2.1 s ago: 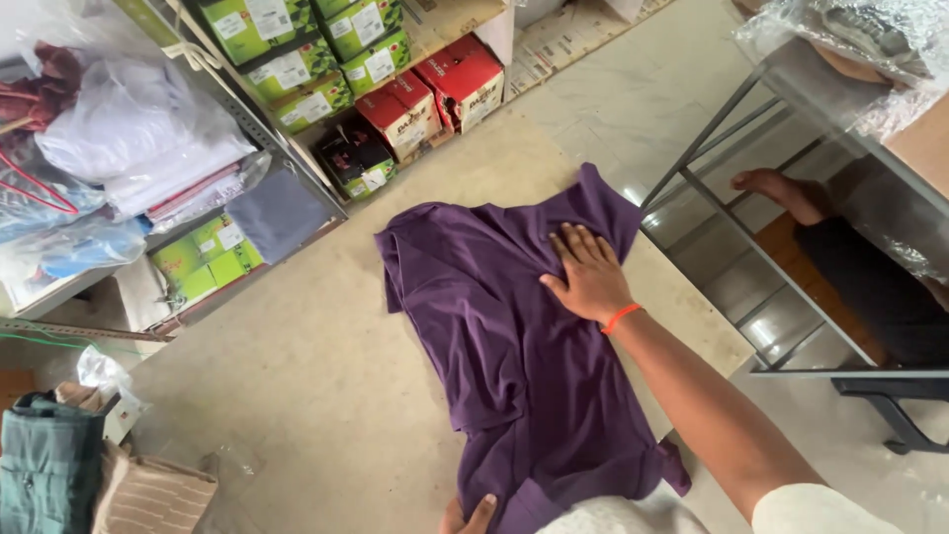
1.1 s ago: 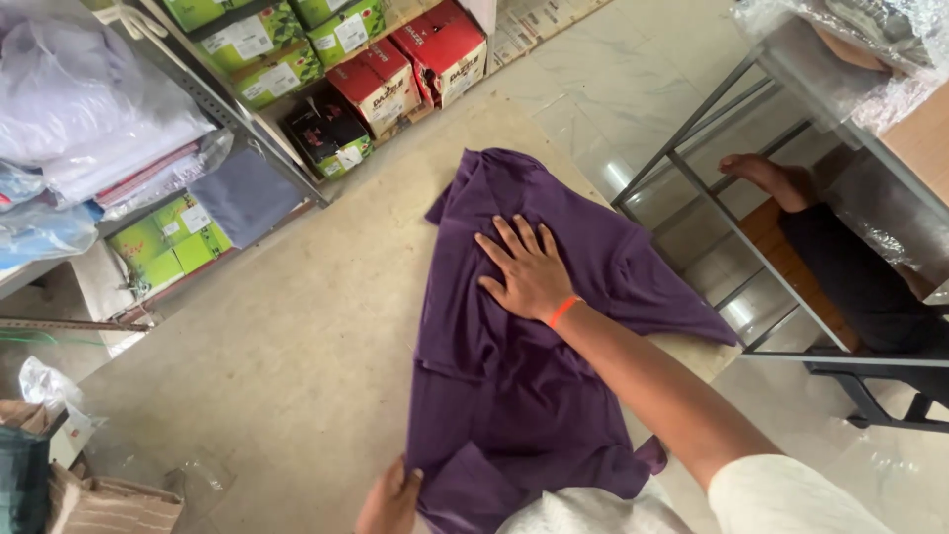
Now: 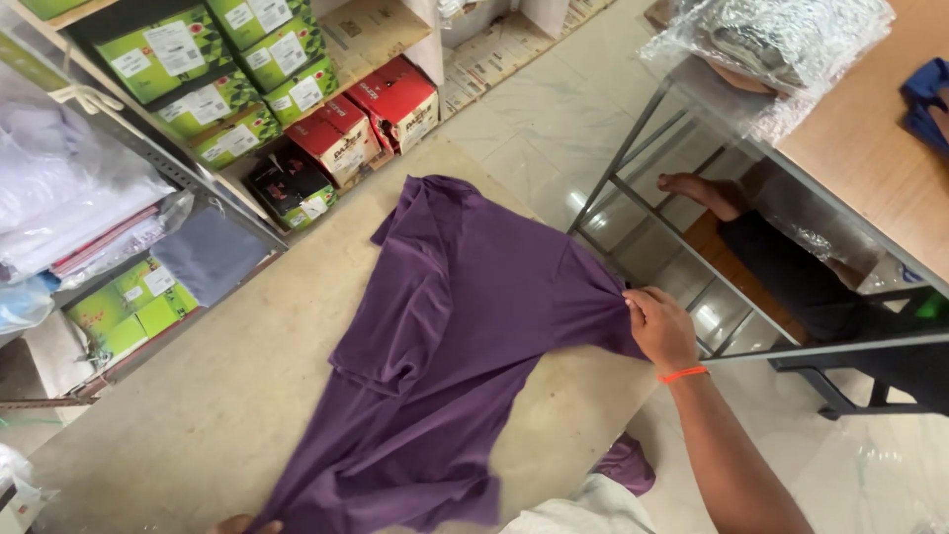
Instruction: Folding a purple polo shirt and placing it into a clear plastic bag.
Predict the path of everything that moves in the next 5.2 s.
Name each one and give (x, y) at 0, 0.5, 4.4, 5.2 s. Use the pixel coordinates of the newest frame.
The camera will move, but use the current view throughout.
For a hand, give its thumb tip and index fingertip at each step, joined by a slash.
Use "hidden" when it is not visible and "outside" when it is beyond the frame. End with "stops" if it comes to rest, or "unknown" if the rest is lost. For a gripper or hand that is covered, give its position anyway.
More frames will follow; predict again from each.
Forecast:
purple polo shirt: (448, 341) (437, 377) (407, 407) (387, 392)
right hand: (626, 302)/(625, 294) (634, 411)/(639, 412) (628, 378)/(603, 367) (468, 377)/(470, 322)

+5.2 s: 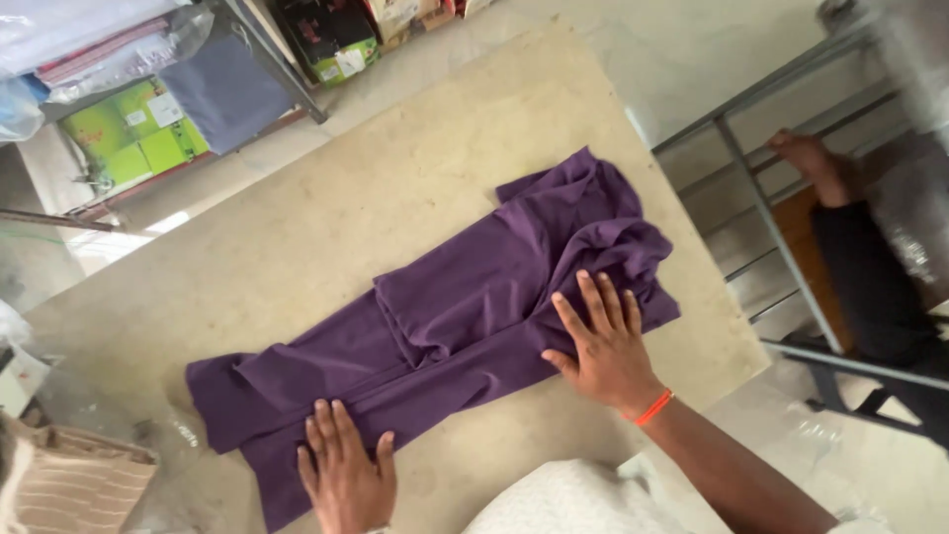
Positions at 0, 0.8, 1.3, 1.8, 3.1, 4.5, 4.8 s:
purple polo shirt: (445, 341) (458, 333) (462, 345) (468, 357) (445, 349) (437, 340) (436, 340)
left hand: (389, 431)/(335, 402) (415, 395)/(352, 370) (407, 386)/(345, 364) (534, 400)/(527, 372) (447, 425)/(431, 389) (284, 418)/(243, 397) (283, 417)/(243, 395)
right hand: (545, 350)/(563, 288) (626, 271)/(644, 237) (637, 310)/(642, 294) (571, 445)/(556, 410) (542, 345)/(542, 306) stops

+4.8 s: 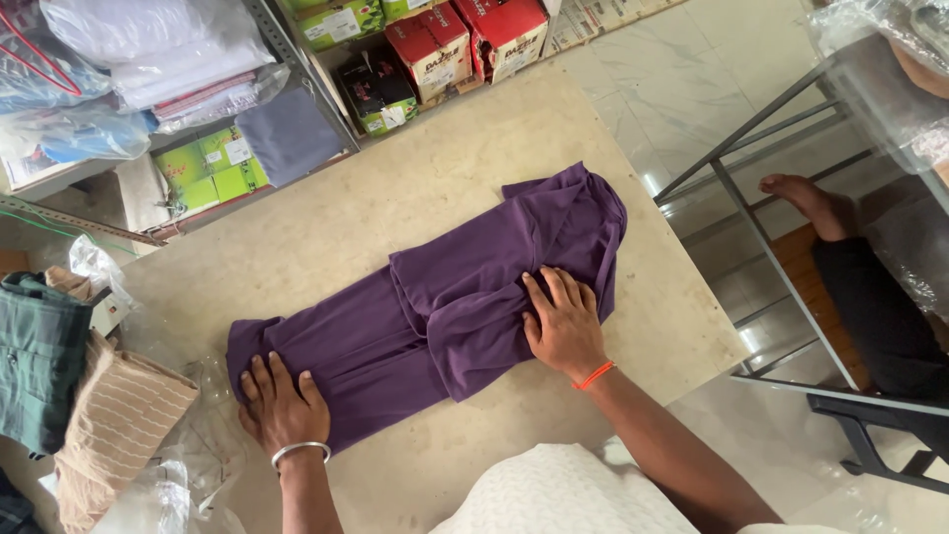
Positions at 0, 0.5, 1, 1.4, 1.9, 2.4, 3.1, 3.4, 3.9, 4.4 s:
purple polo shirt: (439, 309) (437, 309) (435, 309) (436, 310) (438, 312) (440, 310) (428, 311) (426, 344) (428, 333) (427, 335)
left hand: (303, 374)/(270, 353) (305, 371)/(270, 350) (306, 371)/(271, 353) (307, 372)/(272, 354) (306, 372)/(271, 352) (308, 372)/(272, 352) (330, 418)/(283, 407) (363, 505)/(321, 505) (364, 515)/outside (365, 518)/outside
right hand: (527, 313)/(528, 276) (529, 310)/(530, 274) (534, 309)/(534, 273) (533, 308)/(534, 273) (533, 310)/(533, 275) (534, 310)/(533, 276) (512, 290)/(508, 254) (490, 287)/(473, 254) (432, 297)/(420, 253) (432, 473)/(393, 425)

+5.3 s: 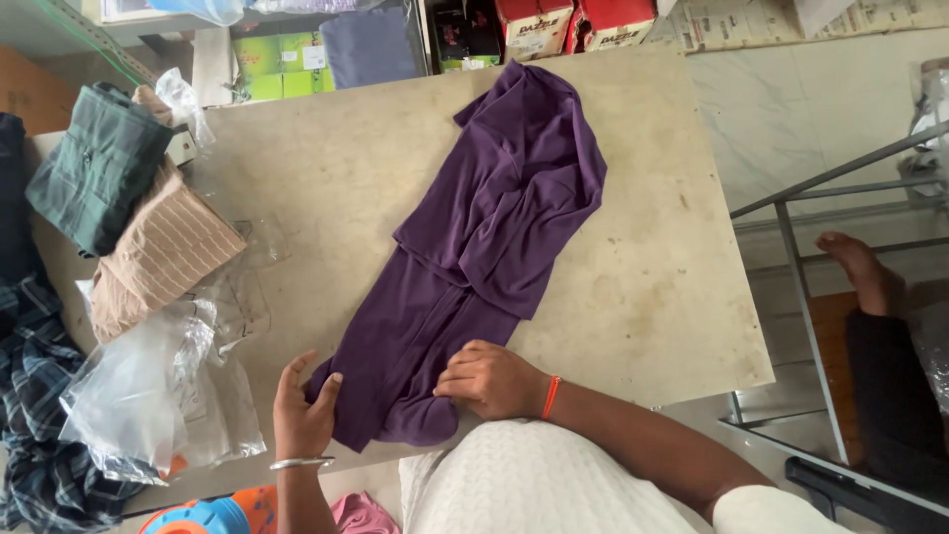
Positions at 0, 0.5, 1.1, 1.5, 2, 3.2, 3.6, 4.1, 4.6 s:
purple polo shirt: (467, 267) (462, 284) (496, 226) (492, 244) (474, 272) stops
left hand: (336, 374)/(318, 361) (330, 402)/(325, 385) (449, 233)/(400, 202) (431, 307)/(422, 284) (451, 312)/(424, 261) (489, 313)/(466, 269) (491, 325)/(489, 314) (466, 330)/(472, 300) (480, 343)/(482, 310)
right hand: (448, 402)/(439, 396) (482, 426)/(465, 422) (537, 274)/(532, 268) (540, 291)/(547, 287) (526, 278)/(544, 237) (612, 316)/(642, 286) (536, 324)/(548, 288) (514, 311)/(514, 283) (497, 282)/(494, 244)

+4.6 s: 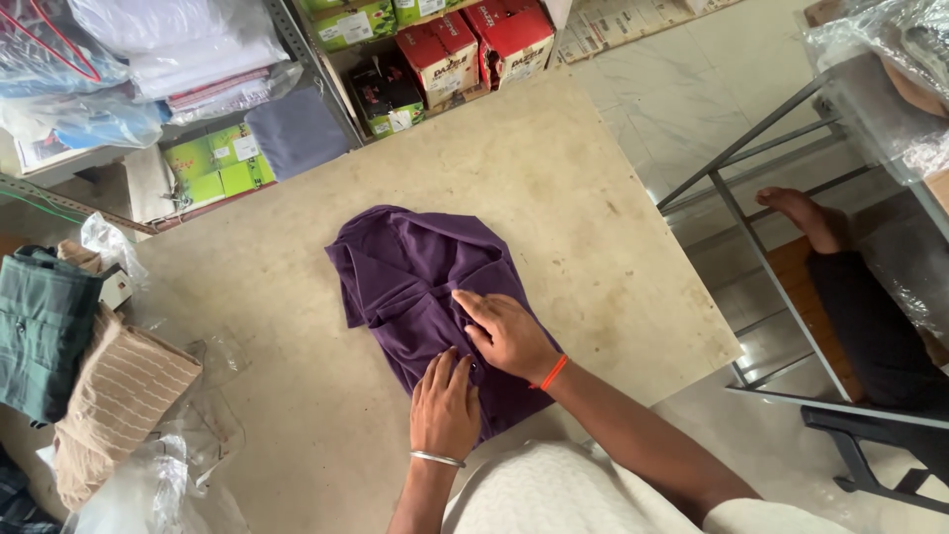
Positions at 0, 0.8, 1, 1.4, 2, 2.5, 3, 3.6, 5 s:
purple polo shirt: (440, 314) (445, 307) (442, 325) (436, 319) (440, 323) (456, 376) (450, 345) (476, 330) (482, 334)
left hand: (470, 387)/(464, 355) (494, 399)/(470, 351) (491, 438)/(478, 384) (451, 467)/(445, 430) (429, 458)/(439, 441) (411, 492)/(420, 480) (370, 323)/(374, 305) (451, 277)/(418, 234) (447, 262)/(443, 262)
right hand: (470, 325)/(456, 290) (843, 262)/(853, 236) unknown

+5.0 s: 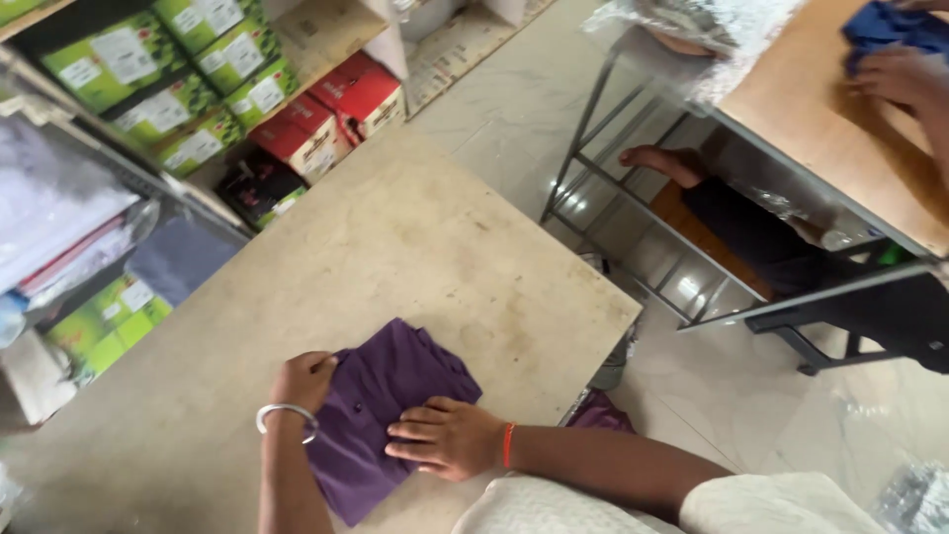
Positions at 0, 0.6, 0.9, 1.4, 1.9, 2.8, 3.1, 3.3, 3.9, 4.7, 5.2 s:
purple polo shirt: (385, 415) (375, 410) (369, 416) (351, 424) (381, 364) (399, 389) (393, 398) (389, 401) (394, 400) (385, 400) (387, 397)
left hand: (332, 356)/(331, 355) (246, 448)/(242, 441) unknown
right hand: (419, 470)/(388, 447) (418, 471)/(383, 448) (410, 479)/(370, 450) (372, 459)/(348, 443) (428, 326)/(419, 333) (459, 351)/(463, 324) (455, 357)/(450, 337) (456, 356)/(445, 338) (448, 363)/(435, 328) (425, 369)/(411, 328) (415, 379)/(400, 344)

